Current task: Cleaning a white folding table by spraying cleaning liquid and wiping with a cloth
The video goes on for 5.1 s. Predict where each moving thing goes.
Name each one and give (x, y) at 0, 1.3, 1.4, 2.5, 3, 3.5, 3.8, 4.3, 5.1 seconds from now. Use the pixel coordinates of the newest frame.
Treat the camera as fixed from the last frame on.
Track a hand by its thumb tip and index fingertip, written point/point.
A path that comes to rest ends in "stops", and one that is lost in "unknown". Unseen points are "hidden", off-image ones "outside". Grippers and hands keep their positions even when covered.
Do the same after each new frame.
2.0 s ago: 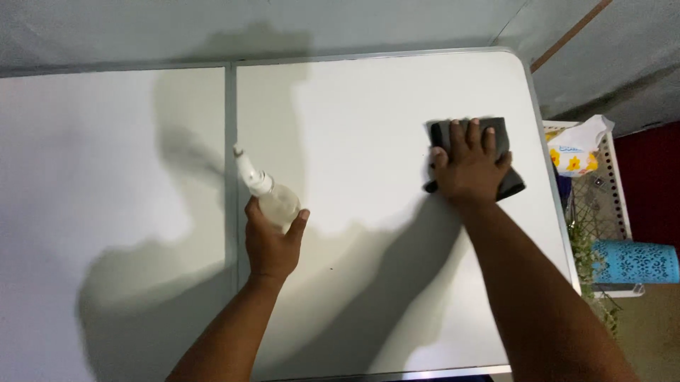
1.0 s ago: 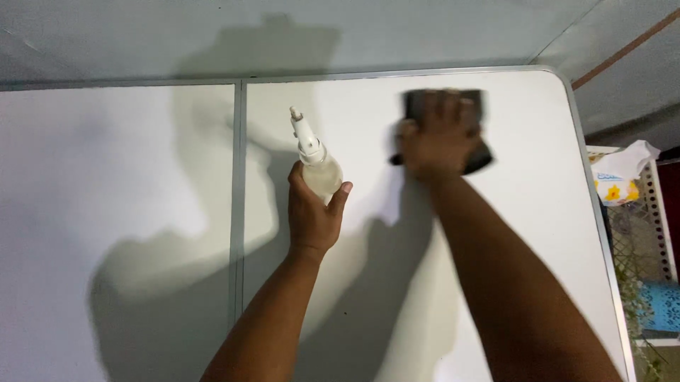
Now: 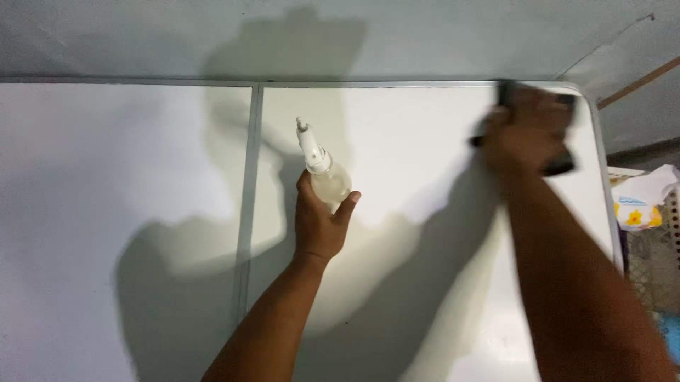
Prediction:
clear spray bottle with white nozzle: (323, 170) (310, 175) (304, 173) (226, 168) (241, 158) (235, 159) (230, 163) (236, 161) (233, 152)
dark gray folded cloth: (531, 127) (380, 152) (385, 156) (442, 124) (452, 135) (293, 133) (384, 128) (573, 143) (296, 131)
left hand: (356, 196)/(311, 167) (352, 198)/(312, 178) (338, 197)/(299, 174) (273, 190)/(229, 174) (280, 181)/(238, 162) (272, 182)/(226, 163) (278, 184)/(227, 166) (278, 183)/(232, 162) (279, 174)/(232, 155)
right hand: (504, 111)/(529, 92) (341, 158)/(353, 128) (349, 165)/(356, 130) (405, 128)/(413, 101) (417, 117)/(447, 99) (259, 150)/(258, 119) (351, 139)/(354, 110) (538, 127)/(565, 105) (265, 151)/(261, 122)

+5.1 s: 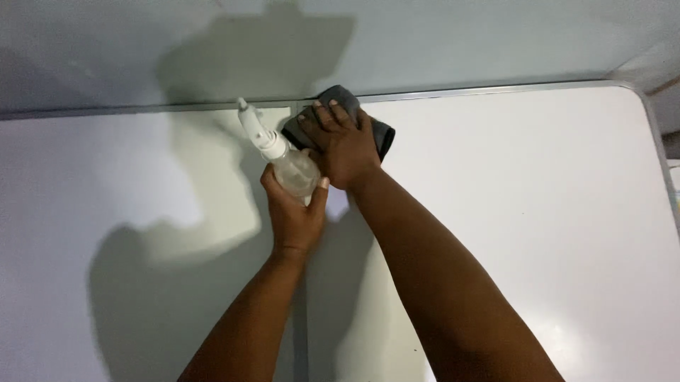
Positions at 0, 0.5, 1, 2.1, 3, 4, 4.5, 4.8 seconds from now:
clear spray bottle with white nozzle: (283, 156) (277, 157) (294, 163) (287, 162) (285, 166) (288, 159) (272, 162) (258, 162)
dark gray folded cloth: (339, 131) (543, 119) (540, 143) (631, 125) (390, 135) (449, 133) (412, 131) (600, 143)
left hand: (331, 177)/(280, 158) (325, 179)/(274, 161) (336, 184)/(287, 167) (328, 184)/(283, 164) (330, 183)/(284, 169) (333, 179)/(284, 165) (322, 181)/(273, 169) (313, 186)/(263, 166)
right hand: (307, 152)/(302, 122) (503, 124)/(515, 87) (497, 136)/(523, 105) (588, 110)/(613, 83) (358, 148)/(362, 114) (412, 134)/(425, 103) (379, 146)/(384, 111) (555, 134)/(581, 105)

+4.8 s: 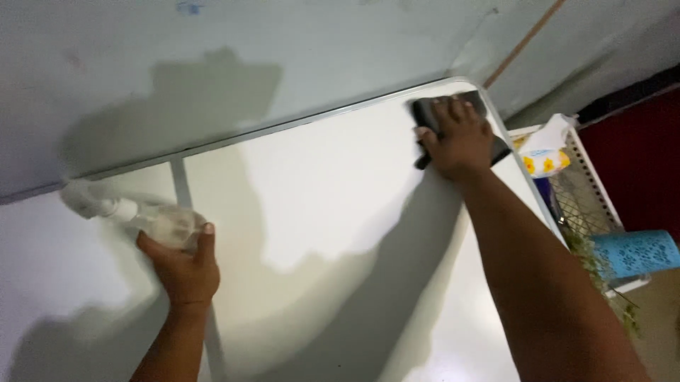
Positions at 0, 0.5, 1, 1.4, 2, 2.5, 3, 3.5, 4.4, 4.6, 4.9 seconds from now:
clear spray bottle with white nozzle: (143, 216) (164, 208) (155, 208) (122, 217) (167, 199) (167, 197) (169, 213) (178, 207) (165, 220) (153, 223) (164, 218)
dark gray folded cloth: (457, 132) (392, 143) (237, 187) (364, 151) (429, 161) (260, 213) (399, 167) (466, 157) (303, 183) (389, 164) (499, 164)
left hand: (212, 226)/(152, 219) (220, 219)/(166, 216) (216, 215)/(167, 214) (191, 229)/(139, 226) (223, 208)/(170, 201) (218, 210)/(166, 206) (223, 220)/(174, 218) (227, 219)/(176, 212) (218, 225)/(167, 223) stops
right hand: (422, 131)/(436, 104) (357, 144)/(371, 116) (215, 217)/(195, 184) (334, 164)/(337, 131) (393, 158)/(407, 132) (225, 241)/(218, 200) (366, 169)/(375, 143) (433, 148)/(451, 124) (271, 199)/(271, 168) (357, 171)/(362, 142) (467, 156)/(479, 129)

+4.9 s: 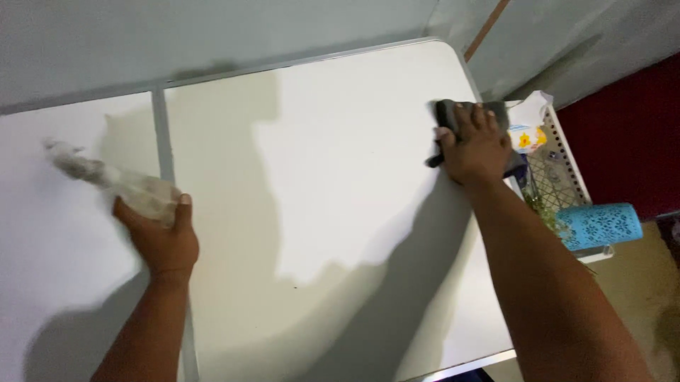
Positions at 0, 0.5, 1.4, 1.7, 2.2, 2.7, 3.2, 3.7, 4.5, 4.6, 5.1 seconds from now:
clear spray bottle with white nozzle: (122, 183) (137, 177) (122, 190) (136, 180) (170, 203) (248, 259) (246, 315) (241, 331) (153, 282) (156, 285) (137, 266)
dark gray folded cloth: (475, 140) (315, 147) (436, 136) (483, 143) (458, 185) (452, 227) (454, 231) (455, 232) (458, 235) (457, 235) (463, 221)
left hand: (182, 197)/(126, 191) (190, 185)/(135, 181) (188, 198)/(127, 192) (194, 195)/(142, 187) (187, 197)/(165, 189) (269, 256)/(252, 237) (267, 297)/(259, 265) (263, 317)/(259, 283) (183, 268)/(131, 260) (199, 286)/(141, 277) (186, 272)/(143, 276)
right hand: (443, 131)/(457, 104) (281, 154)/(288, 124) (408, 141)/(416, 109) (449, 137)/(459, 112) (430, 183)/(432, 158) (426, 230)/(425, 198) (428, 235)/(426, 201) (428, 237)/(427, 202) (430, 237)/(431, 204) (431, 239)/(430, 205) (433, 219)/(439, 186)

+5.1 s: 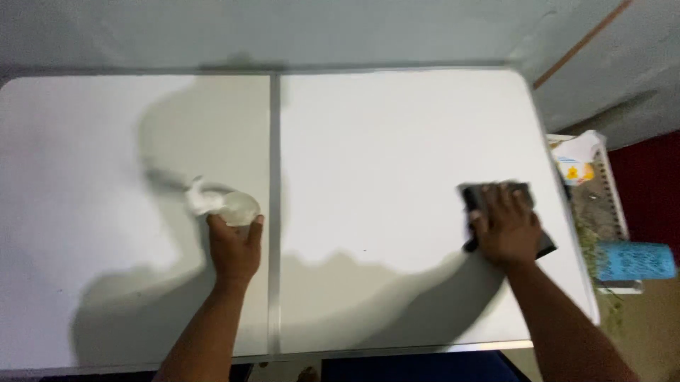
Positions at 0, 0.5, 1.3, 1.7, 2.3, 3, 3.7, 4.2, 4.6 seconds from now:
clear spray bottle with white nozzle: (226, 205) (234, 193) (231, 187) (232, 176) (233, 179) (227, 179) (233, 178) (243, 172) (238, 170)
dark gray folded cloth: (504, 220) (338, 139) (513, 176) (335, 137) (459, 176) (307, 185) (542, 188) (361, 153) (300, 155)
left hand: (262, 218)/(227, 215) (262, 212)/(223, 195) (265, 202)/(217, 181) (262, 188)/(217, 172) (268, 191)/(219, 174) (266, 193)/(216, 174) (272, 195)/(230, 180) (275, 185)/(232, 167) (271, 183)/(225, 166)
right hand: (476, 214)/(486, 187) (310, 141)/(323, 121) (485, 162)/(502, 142) (304, 140)/(315, 113) (434, 166)/(445, 144) (280, 199)/(279, 168) (511, 168)/(529, 153) (331, 155)/(340, 129) (270, 167)/(272, 138)

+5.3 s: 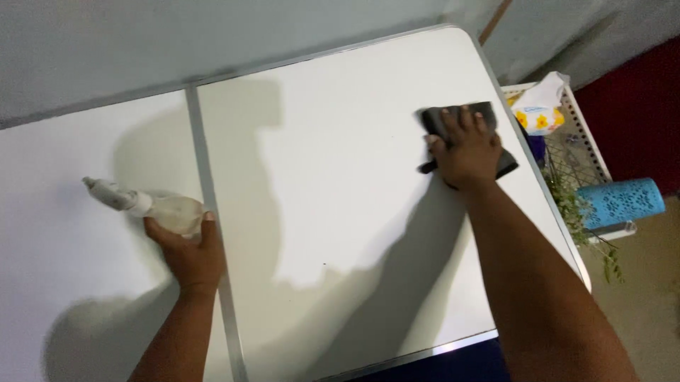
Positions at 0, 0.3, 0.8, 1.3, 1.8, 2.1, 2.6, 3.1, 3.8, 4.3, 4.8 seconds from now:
clear spray bottle with white nozzle: (156, 207) (153, 206) (161, 210) (166, 210) (163, 211) (168, 206) (166, 210) (166, 218) (170, 208) (165, 212) (164, 214)
dark gray folded cloth: (465, 141) (497, 147) (295, 157) (306, 155) (491, 147) (433, 145) (254, 185) (423, 149) (387, 157) (258, 194) (442, 161)
right hand: (432, 138)/(445, 112) (462, 133)/(479, 112) (265, 168)/(266, 134) (276, 165)/(278, 136) (456, 136)/(471, 114) (400, 137)/(415, 114) (219, 204)/(220, 170) (392, 152)/(400, 125) (355, 155)/(369, 128) (222, 211)/(225, 178) (410, 162)/(421, 134)

